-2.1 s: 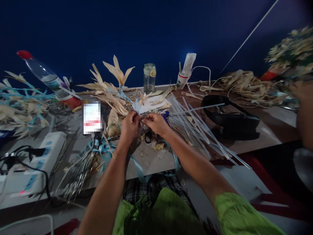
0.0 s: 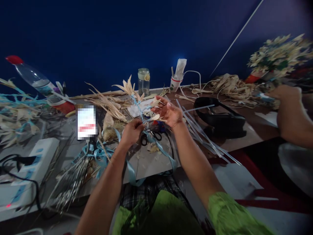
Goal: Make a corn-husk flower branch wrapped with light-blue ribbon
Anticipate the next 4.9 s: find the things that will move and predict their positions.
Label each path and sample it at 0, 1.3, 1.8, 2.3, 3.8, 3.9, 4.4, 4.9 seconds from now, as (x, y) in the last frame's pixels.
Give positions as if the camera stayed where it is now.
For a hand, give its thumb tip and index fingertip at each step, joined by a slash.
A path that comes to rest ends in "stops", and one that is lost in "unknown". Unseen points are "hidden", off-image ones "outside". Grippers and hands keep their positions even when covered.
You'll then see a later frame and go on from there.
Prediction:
corn-husk flower branch: (136, 102) (118, 100) (119, 100) (122, 100) (118, 102) (120, 100) (124, 99) (122, 99)
left hand: (144, 126)/(142, 129) (134, 118)/(131, 121) unknown
right hand: (168, 103)/(156, 98) (137, 121)/(140, 126) (138, 122)/(139, 123) (139, 123)/(141, 125) (139, 120)/(143, 123) (139, 120)/(144, 123) (140, 117)/(146, 124) (140, 116)/(147, 124)

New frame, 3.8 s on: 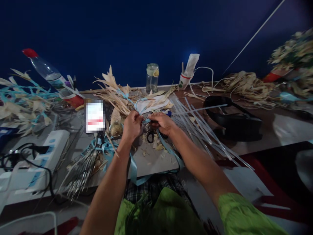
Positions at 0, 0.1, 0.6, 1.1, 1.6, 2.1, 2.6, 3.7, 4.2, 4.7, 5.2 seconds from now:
corn-husk flower branch: (126, 97) (128, 95) (133, 94) (131, 94) (124, 103) (130, 101) (131, 94) (133, 94) (131, 94) (127, 114) (144, 94)
long light-blue ribbon: (173, 153) (173, 154) (176, 155) (176, 158) (177, 160) (177, 159) (176, 161) (175, 162) (174, 161) (176, 161) (177, 163)
left hand: (142, 116)/(140, 119) (143, 117)/(140, 120) (144, 117)/(142, 118) (144, 117)/(142, 119) (145, 118)/(144, 122) (149, 121)/(145, 124) (146, 120)/(143, 122) (145, 119)/(142, 121) (143, 118)/(140, 120) (145, 120)/(146, 118) (147, 117)/(141, 119)
right hand: (147, 116)/(151, 120) (147, 116)/(151, 120) (148, 113)/(153, 121) (148, 112)/(154, 121) (153, 117)/(161, 126) (156, 117)/(158, 124) (168, 124)/(169, 128) (151, 122)/(151, 125) (144, 124)/(146, 126) (147, 123)/(149, 124) (146, 125)/(146, 126)

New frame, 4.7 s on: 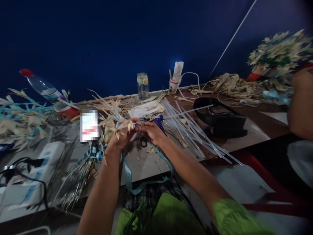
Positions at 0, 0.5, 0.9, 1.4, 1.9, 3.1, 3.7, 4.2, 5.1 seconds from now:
corn-husk flower branch: (119, 122) (134, 102) (125, 111) (129, 111) (125, 113) (119, 115) (133, 101) (123, 115) (123, 113)

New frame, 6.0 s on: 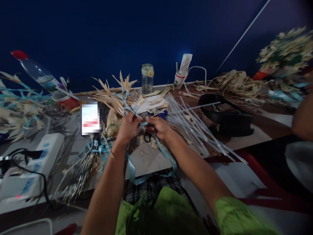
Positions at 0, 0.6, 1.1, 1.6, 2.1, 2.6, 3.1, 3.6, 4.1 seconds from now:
corn-husk flower branch: (127, 104) (129, 102) (135, 104) (131, 104) (127, 103) (125, 103) (123, 103) (123, 101) (121, 99)
long light-blue ribbon: (171, 159) (171, 158) (171, 162) (171, 163) (171, 160) (171, 166) (168, 161) (164, 160) (164, 164)
black-handled scissors: (147, 136) (147, 136) (150, 137) (153, 138) (173, 138) (159, 153) (181, 141) (148, 128) (148, 133)
left hand: (141, 118)/(139, 121) (143, 121)/(142, 124) (145, 127)/(142, 126) (144, 123)/(141, 123) (141, 119)/(139, 122) (141, 118)/(138, 120) (139, 118)/(137, 120) stops
right hand: (144, 118)/(147, 123) (159, 121)/(157, 122) (148, 133)/(151, 132) (156, 135)/(157, 133) (176, 135)/(166, 131) (152, 154)/(151, 148) (172, 140)/(168, 135) (151, 131)/(154, 125) (150, 128)/(146, 127)

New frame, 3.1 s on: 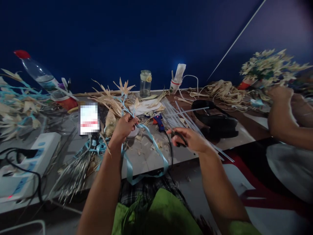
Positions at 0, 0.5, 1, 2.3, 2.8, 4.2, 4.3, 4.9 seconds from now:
corn-husk flower branch: (124, 104) (124, 102) (122, 101) (129, 103) (137, 103) (125, 98) (123, 98) (132, 97)
black-handled scissors: (177, 137) (147, 128) (148, 132) hidden hidden hidden hidden hidden
left hand: (138, 119)/(136, 121) (138, 118)/(136, 121) (138, 117)/(135, 120) (141, 117)/(140, 116) (140, 117)/(135, 121) (137, 114)/(138, 111) (138, 114)/(137, 112) unknown
right hand: (169, 138)/(165, 135) (149, 132)/(151, 127) (148, 129)/(144, 128) (140, 124)/(143, 125) (140, 126)/(139, 127) (142, 122)/(142, 124) (141, 123)/(141, 124) (139, 126)/(138, 128)

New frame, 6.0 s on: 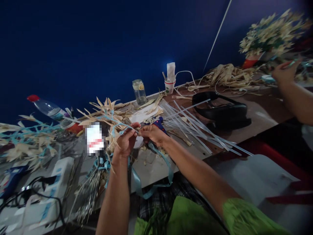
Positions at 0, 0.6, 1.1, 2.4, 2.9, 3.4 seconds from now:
corn-husk flower branch: (116, 122) (116, 121) (117, 120) (122, 111) stops
right hand: (137, 134)/(140, 135) (138, 133)/(142, 134) (136, 134)/(141, 134) (140, 134)/(143, 135) (154, 123)/(155, 126) (157, 128)/(160, 127)

